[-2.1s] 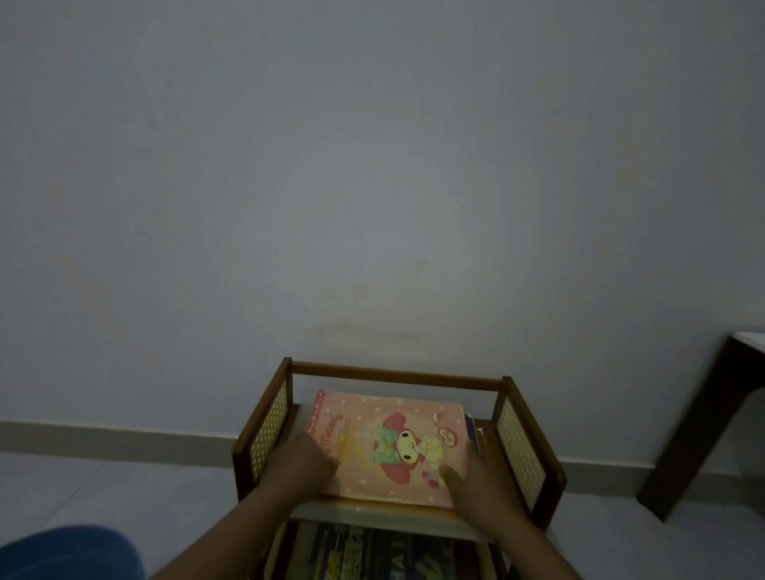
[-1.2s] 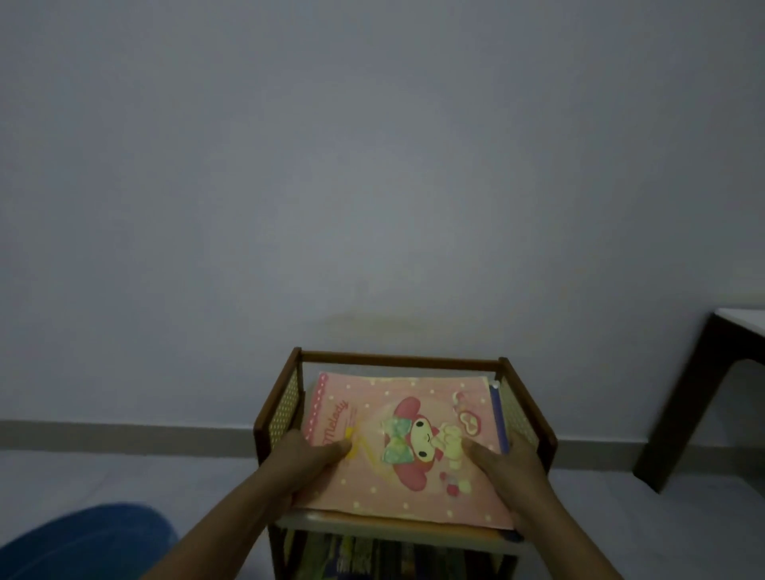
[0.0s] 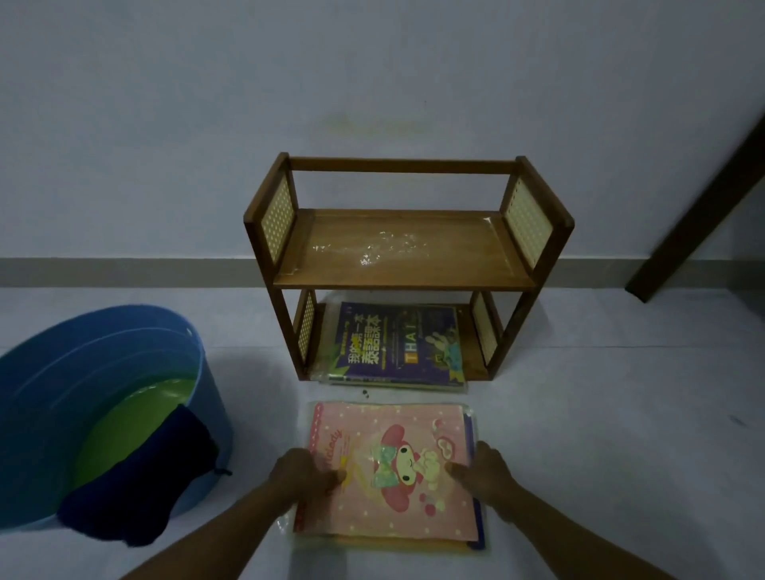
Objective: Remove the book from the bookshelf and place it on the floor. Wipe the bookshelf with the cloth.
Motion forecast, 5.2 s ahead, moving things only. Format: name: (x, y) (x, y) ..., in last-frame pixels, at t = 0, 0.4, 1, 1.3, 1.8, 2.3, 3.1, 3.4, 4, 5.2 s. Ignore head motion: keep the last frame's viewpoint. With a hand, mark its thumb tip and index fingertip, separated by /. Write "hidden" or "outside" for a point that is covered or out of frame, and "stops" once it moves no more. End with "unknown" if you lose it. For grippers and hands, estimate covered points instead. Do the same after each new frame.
purple Thai textbook in plastic sleeve: (394, 344) (396, 341) (397, 343) (402, 352) (392, 451) (368, 381) stops
dark blue cloth: (141, 481) (141, 481) (141, 481) (141, 481) (141, 481) (141, 481) (310, 322) (438, 222) (331, 247) (459, 240)
left hand: (347, 472)/(324, 473) (364, 347)/(345, 342) (353, 333)/(349, 340) (345, 339)/(343, 359) (325, 438)/(308, 464) (257, 385)/(228, 348) (310, 307)/(299, 267) (300, 176)/(278, 150) (271, 214)/(277, 200) (273, 214)/(277, 197)
right hand: (445, 463)/(464, 455) (437, 358)/(446, 341) (443, 335)/(456, 342) (463, 348)/(479, 350) (451, 445)/(465, 445) (354, 384)/(366, 346) (285, 336)/(261, 292) (428, 203)/(431, 192) (302, 263)/(309, 230) (458, 247)/(459, 225)

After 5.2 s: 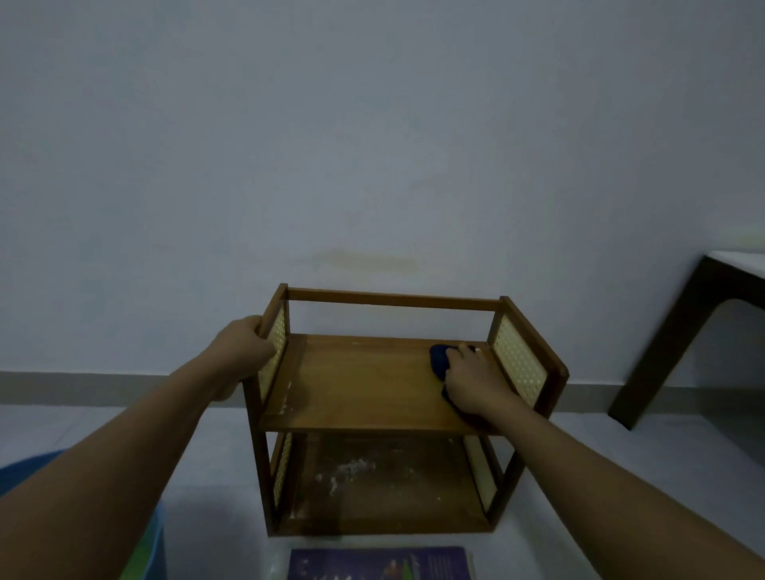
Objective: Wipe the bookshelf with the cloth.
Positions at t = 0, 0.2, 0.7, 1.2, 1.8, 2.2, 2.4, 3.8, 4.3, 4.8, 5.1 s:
dark blue cloth: (452, 373) (425, 350) (302, 395) (457, 383) (459, 368) (338, 291) (417, 294) (336, 496) (432, 485) (295, 519) (431, 511)
left hand: (270, 349)/(274, 329) (270, 345)/(275, 325) (267, 344)/(273, 333) (268, 346)/(275, 328) (268, 348)/(270, 327) (267, 345)/(273, 324) (269, 345)/(274, 326) (280, 460)/(289, 447) (278, 468)/(281, 447) (280, 466)/(276, 448) (279, 463)/(274, 447)
right hand: (451, 381)/(451, 357) (410, 350)/(419, 327) (297, 408)/(274, 389) (431, 381)/(442, 359) (456, 374)/(456, 356) (356, 313)/(321, 274) (431, 324)/(406, 277) (353, 510)/(337, 476) (385, 471)/(388, 463) (309, 524)/(290, 503) (434, 508)/(418, 477)

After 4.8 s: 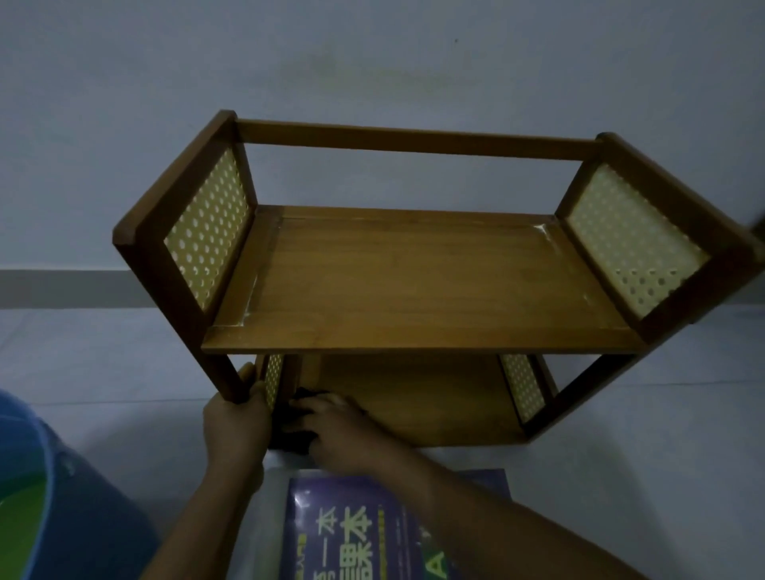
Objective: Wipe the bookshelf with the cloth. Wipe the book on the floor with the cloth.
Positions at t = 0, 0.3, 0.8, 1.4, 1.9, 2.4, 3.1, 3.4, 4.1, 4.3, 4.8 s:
dark blue cloth: (299, 421) (452, 413) (411, 372) (457, 405) (302, 425) (472, 368) (438, 381) (462, 369) (514, 523) (482, 564) (432, 502)
left hand: (261, 385)/(255, 361) (259, 381)/(253, 359) (262, 387)/(265, 366) (262, 383)/(252, 363) (263, 386)/(254, 365) (266, 385)/(275, 374) (262, 383)/(260, 362) (270, 383)/(265, 378) outside outside/(267, 571) outside/(273, 569)
right hand: (309, 442)/(285, 419) (461, 420)/(440, 385) (378, 372)/(383, 340) (456, 427)/(464, 381) (325, 444)/(315, 426) (467, 376)/(482, 347) (446, 408)/(442, 367) (470, 385)/(467, 365) (532, 566)/(518, 491) outside (434, 530)/(425, 472)

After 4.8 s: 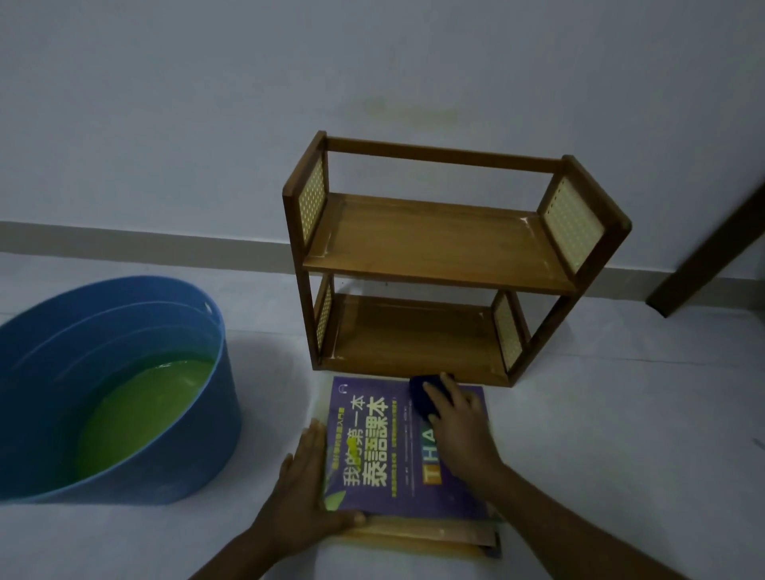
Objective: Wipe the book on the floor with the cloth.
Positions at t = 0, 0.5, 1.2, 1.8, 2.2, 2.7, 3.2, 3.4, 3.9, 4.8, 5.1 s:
purple Thai textbook in plastic sleeve: (404, 447) (404, 447) (404, 447) (404, 447) (404, 447) (407, 434) (445, 448) (405, 460) (404, 468) stops
dark blue cloth: (430, 396) (386, 389) (403, 432) (432, 456) (484, 436) (514, 439) (568, 449) (555, 423) (388, 494) (419, 392) (408, 444)
left hand: (368, 509)/(326, 415) (364, 516)/(327, 421) (360, 510)/(316, 418) (363, 514)/(319, 423) (389, 524)/(379, 433) (379, 506)/(389, 459) (400, 417)/(414, 404) (365, 446)/(372, 444) (365, 534)/(345, 417) (369, 550)/(348, 432) (366, 564)/(343, 436)
right hand: (430, 412)/(427, 377) (401, 411)/(379, 374) (407, 468)/(382, 423) (427, 526)/(412, 465) (482, 464)/(479, 424) (514, 442)/(511, 413) (560, 416)/(561, 403) (553, 420)/(556, 390) (386, 551)/(367, 510) (409, 424)/(409, 378) (413, 468)/(401, 424)

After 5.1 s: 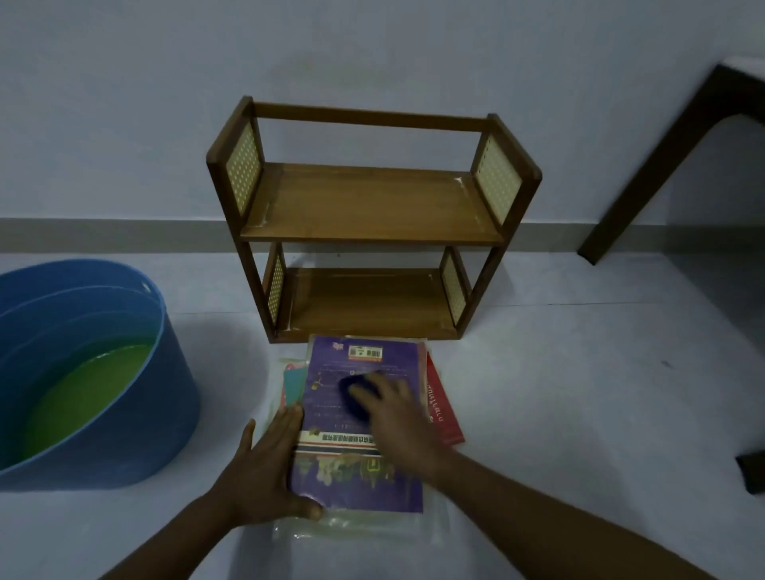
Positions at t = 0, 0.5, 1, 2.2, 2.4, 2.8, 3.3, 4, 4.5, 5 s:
purple Thai textbook in plastic sleeve: (361, 422) (361, 422) (364, 419) (378, 351) (452, 352) (562, 412) (545, 418) stops
dark blue cloth: (361, 396) (363, 443) (466, 422) (476, 432) (476, 432) (476, 432) (476, 432) (405, 400) (369, 369) (401, 375)
left hand: (328, 504)/(300, 397) (325, 509)/(297, 400) (330, 478)/(346, 458) (335, 358)/(333, 336) (414, 344)/(393, 335) (528, 389)/(531, 387) (458, 366)/(448, 336) (312, 476)/(284, 378) (309, 479)/(287, 380) (307, 480)/(290, 382)
right hand: (369, 418)/(355, 380) (377, 485)/(351, 446) (464, 412)/(458, 391) (432, 336)/(435, 315) (511, 323)/(516, 312) (595, 374)/(588, 370) (529, 396)/(536, 361) (377, 439)/(372, 394) (354, 392)/(356, 345) (397, 393)/(391, 356)

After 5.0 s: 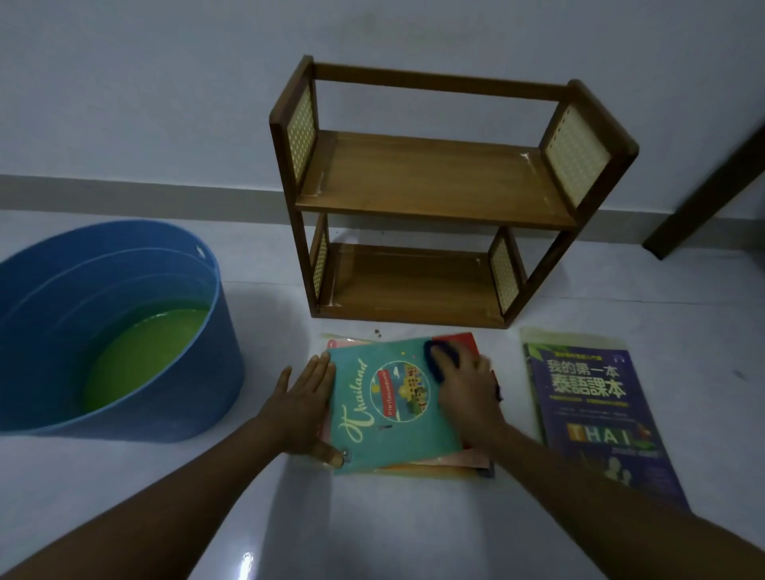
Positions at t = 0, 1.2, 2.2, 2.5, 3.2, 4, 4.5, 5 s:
teal and red Thailand book: (404, 399) (420, 376) (416, 405) (416, 405) (416, 405) (416, 405) (419, 303) (412, 336)
dark blue cloth: (447, 361) (524, 379) (424, 396) (429, 376) (434, 356) (554, 430) stops
left hand: (347, 457)/(334, 358) (386, 418)/(412, 395) (378, 457)/(354, 364) (375, 466)/(351, 368) (385, 460)/(348, 363) (381, 461)/(345, 366) (357, 328)/(372, 297) (362, 338)/(369, 325)
right hand: (442, 379)/(438, 341) (524, 373)/(526, 348) (420, 428)/(408, 393) (431, 402)/(418, 357) (405, 410)/(408, 356) (443, 507)/(422, 430) (493, 295)/(483, 280) (469, 336)/(469, 312)

